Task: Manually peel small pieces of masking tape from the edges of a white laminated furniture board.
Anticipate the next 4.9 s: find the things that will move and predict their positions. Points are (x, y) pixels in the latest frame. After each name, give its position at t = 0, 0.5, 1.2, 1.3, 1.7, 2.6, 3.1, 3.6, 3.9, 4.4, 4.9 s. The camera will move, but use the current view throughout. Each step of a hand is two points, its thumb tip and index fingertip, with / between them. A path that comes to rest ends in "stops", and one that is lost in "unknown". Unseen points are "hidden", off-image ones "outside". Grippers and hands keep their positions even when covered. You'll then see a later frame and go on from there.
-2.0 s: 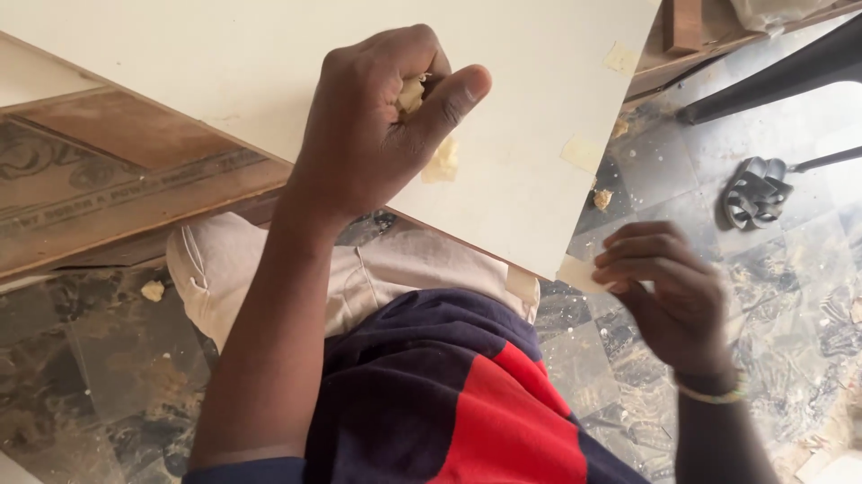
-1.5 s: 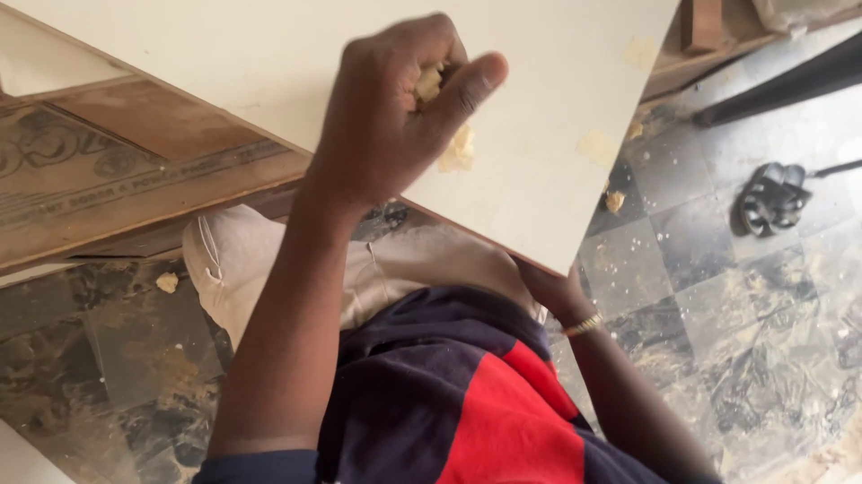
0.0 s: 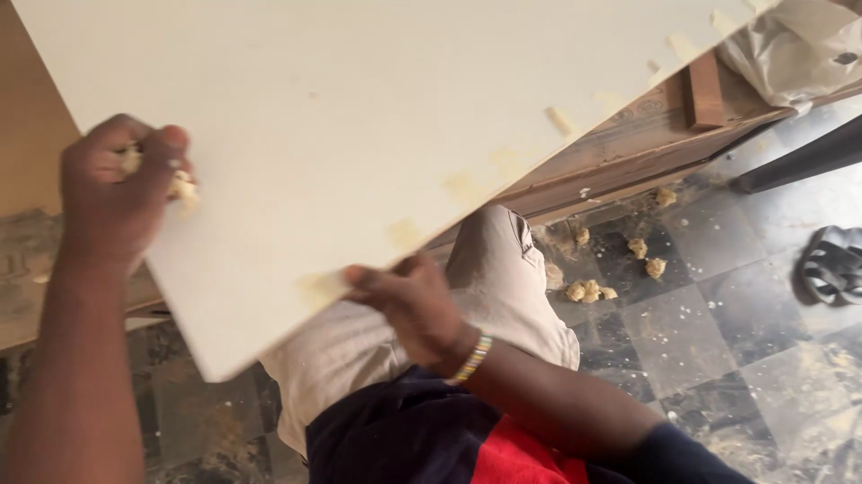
white laminated board: (350, 121) (346, 106) (382, 114) (381, 116) (386, 121) (352, 91) stops
crumpled wad of masking tape: (141, 165) (109, 187) (148, 149) (148, 150) (139, 152) (130, 164) (204, 55) (233, 79) (213, 50) (214, 14) (231, 19)
strip of masking tape: hidden (421, 268) (355, 258) (358, 260) (372, 317) (152, 194) (248, 112) (263, 138) (259, 93) hidden hidden
left hand: (187, 139)/(182, 169) (152, 168)/(122, 195) (182, 125)/(147, 136) (182, 126)/(148, 138) (174, 127)/(145, 140) (109, 124)/(159, 125) (205, 31)/(227, 50) (192, 9)/(225, 57) (240, 40)/(229, 59) outside/(233, 24) (239, 2)/(249, 28)
right hand: (357, 272)/(371, 269) (476, 248)/(450, 255) (384, 256)/(373, 226) (389, 249)/(381, 231) (397, 299)/(394, 304) (202, 196)/(139, 163) (225, 116)/(212, 111) (230, 109)/(242, 110) (250, 109)/(291, 93) (246, 341)/(238, 270) (246, 328)/(255, 266)

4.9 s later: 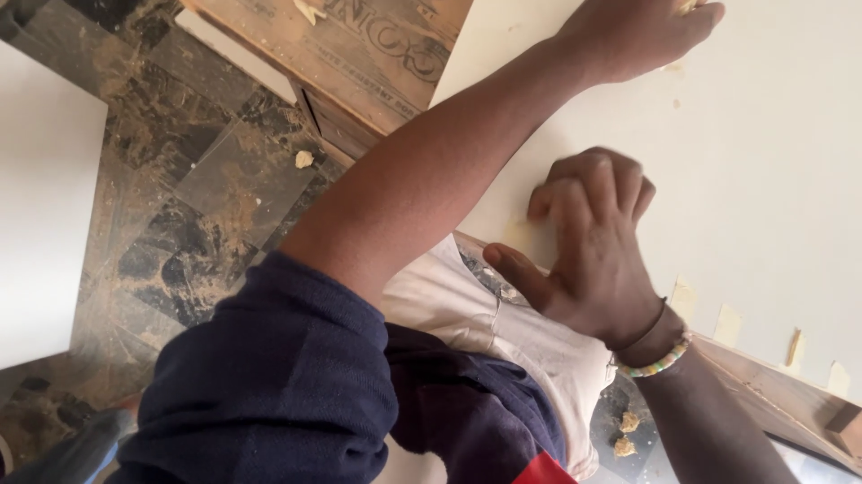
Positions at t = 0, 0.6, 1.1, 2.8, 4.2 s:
crumpled wad of masking tape: (688, 7) (695, 10) (694, 6) hidden (700, 60)
strip of masking tape: (519, 235) (518, 236) (518, 237) (430, 362) hidden
right hand: (484, 252)/(533, 211) (473, 243)/(524, 203) (524, 218)/(524, 216) (480, 383)/(482, 376) (544, 284)/(619, 237)

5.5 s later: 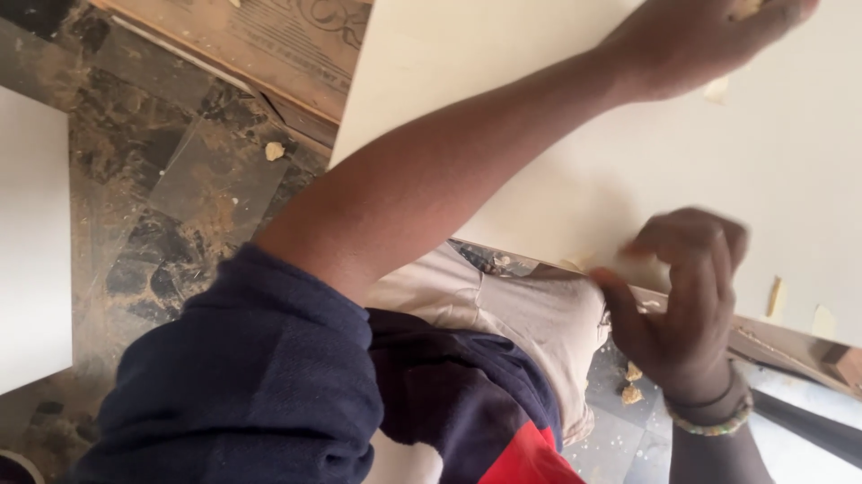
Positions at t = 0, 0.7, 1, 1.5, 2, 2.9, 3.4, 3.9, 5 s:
crumpled wad of masking tape: (745, 8) (691, 78) (688, 83) (684, 81) (696, 72) (724, 52) (729, 53) (698, 61) (648, 91)
strip of masking tape: (579, 262) (568, 237) (549, 271) hidden hidden (732, 124) (770, 79) hidden hidden
left hand: (811, 0)/(776, 18) (772, 8)/(719, 47) (776, 9)/(732, 45) (772, 17)/(729, 48) unknown
right hand: (596, 261)/(618, 251) (583, 225)/(595, 229) (562, 275)/(577, 282) (542, 249)/(535, 252) (519, 231)/(515, 250) (703, 173)/(708, 138) (671, 163)/(706, 106) (599, 273)/(666, 202) (612, 257)/(651, 238)

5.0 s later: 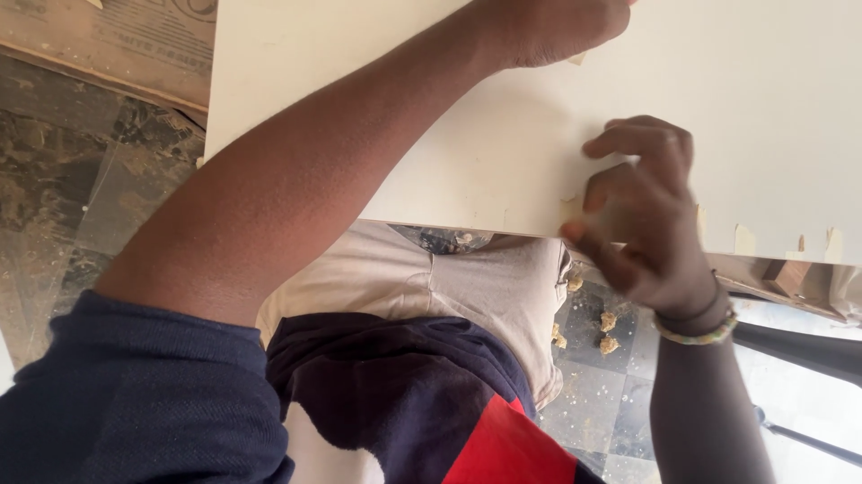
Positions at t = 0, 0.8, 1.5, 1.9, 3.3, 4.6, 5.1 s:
crumpled wad of masking tape: (576, 58) (621, 6) outside outside (607, 30) (597, 52) (581, 71)
strip of masking tape: (571, 215) (579, 250) (588, 224) (595, 205) hidden hidden hidden
strip of masking tape: (628, 219) (628, 219) (628, 219) hidden hidden (628, 238) hidden
left hand: (620, 3)/(610, 35) (621, 32)/(628, 34) (605, 30)/(647, 8) (685, 17)/(648, 9) outside/(654, 14) outside/(654, 29) (712, 43)/(658, 60)
right hand: (551, 237)/(588, 212) (603, 246)/(601, 263) (502, 225)/(498, 222) (570, 240)/(593, 248) (571, 246)/(627, 188) (649, 215)/(649, 227) (610, 302)/(599, 310)

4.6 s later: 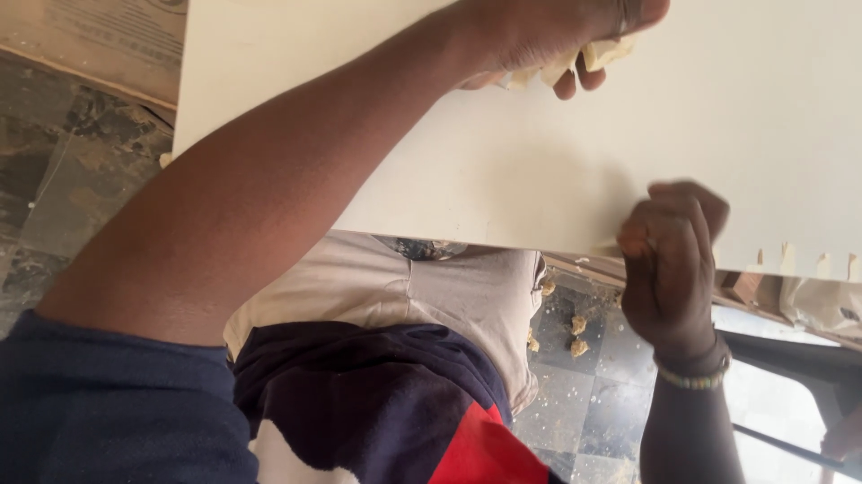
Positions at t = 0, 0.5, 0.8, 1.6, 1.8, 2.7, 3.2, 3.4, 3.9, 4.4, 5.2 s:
crumpled wad of masking tape: (579, 59) (564, 79) (542, 88) (614, 25) (610, 14) (606, 26) (630, 1) (635, 11) (635, 20) (611, 37) (613, 47)
strip of masking tape: (612, 246) hidden hidden (725, 248) (639, 103) (633, 31) (623, 62) (624, 65) hidden hidden hidden
left hand: (672, 9)/(634, 38) (693, 55)/(639, 69) (632, 88)/(599, 88) outside/(623, 55) outside (641, 3)/outside (668, 35)/outside (681, 45)/(673, 7) (673, 85)/(648, 31) (635, 72)/(635, 44) (645, 81)/(627, 87)
right hand: (631, 223)/(631, 235) (593, 308)/(583, 317) (558, 251)/(551, 250) (678, 297)/(696, 238) (607, 155)/(632, 178) (609, 70)/(650, 43) (626, 57)/(644, 72) (631, 54)/(656, 92) (614, 71)/(644, 98) (628, 256)/(711, 218) (615, 266)/(683, 219)

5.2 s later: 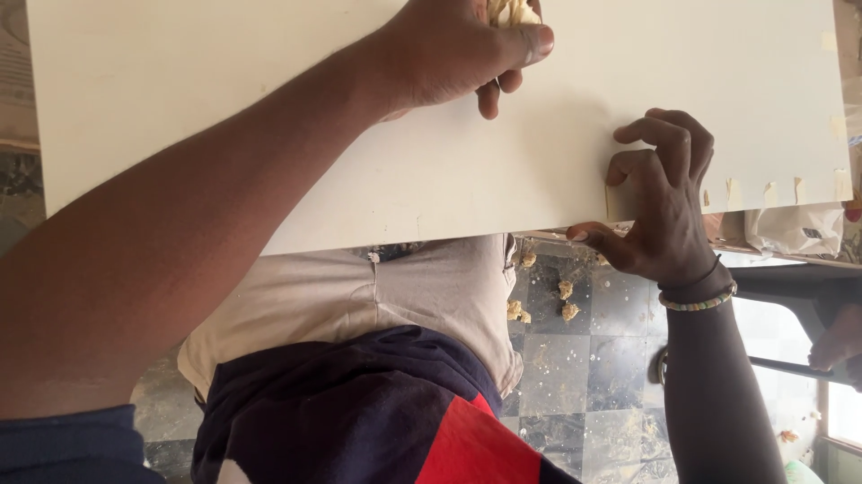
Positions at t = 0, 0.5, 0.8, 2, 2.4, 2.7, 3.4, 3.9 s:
narrow folded strip of masking tape: (609, 202) (607, 203) (610, 203) (613, 232) (617, 238) (617, 232) (613, 240) (610, 238)
right hand: (559, 234)/(619, 175) (605, 188)/(612, 185) (618, 176)/(623, 182) (624, 252)/(640, 251) (555, 241)/(617, 201) (570, 220)/(615, 208) (562, 240)/(616, 211) (560, 226)/(609, 209)

